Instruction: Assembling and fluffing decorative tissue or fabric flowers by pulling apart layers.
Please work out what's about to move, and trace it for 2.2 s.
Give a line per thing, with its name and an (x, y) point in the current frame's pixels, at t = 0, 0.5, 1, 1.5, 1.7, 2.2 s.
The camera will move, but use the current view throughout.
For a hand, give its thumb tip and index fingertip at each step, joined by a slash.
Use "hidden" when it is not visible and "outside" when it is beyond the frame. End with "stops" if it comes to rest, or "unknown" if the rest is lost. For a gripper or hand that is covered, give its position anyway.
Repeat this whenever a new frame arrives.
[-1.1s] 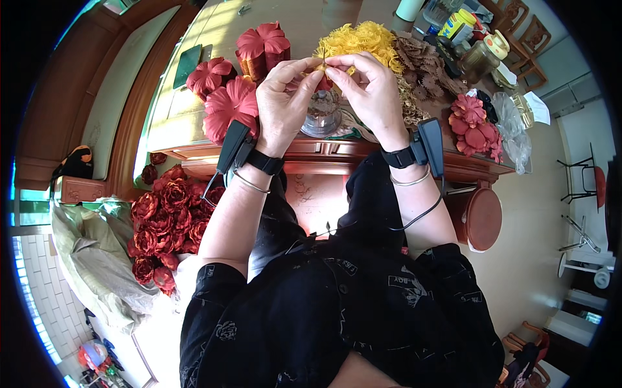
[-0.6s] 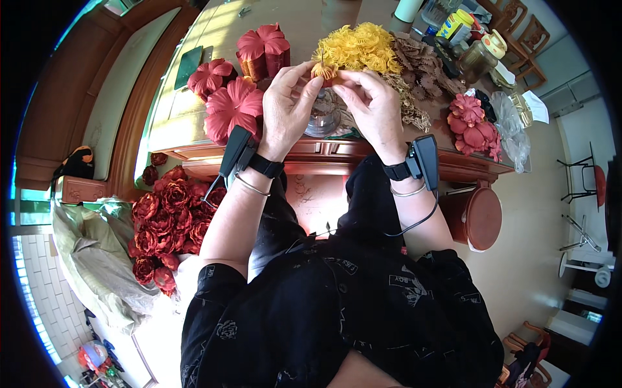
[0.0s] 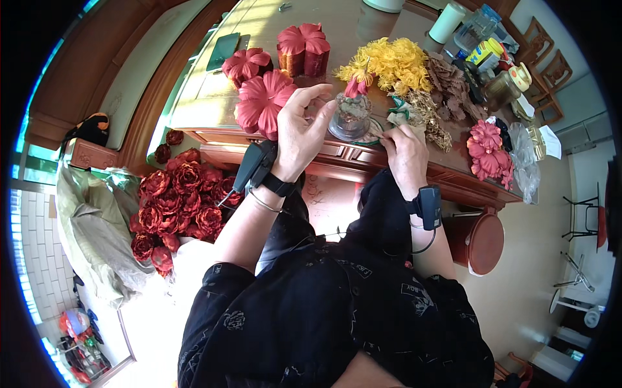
left hand: (334, 105)/(330, 89) (248, 115)/(248, 107) (229, 121)/(231, 117) (232, 85)/(230, 81) (232, 75)/(230, 74) (235, 78)/(234, 80)
right hand: (386, 139)/(387, 135) (258, 77)/(266, 67) (240, 74)/(248, 66) (244, 63)/(250, 60) (245, 61)/(249, 59) (253, 42)/(255, 44)

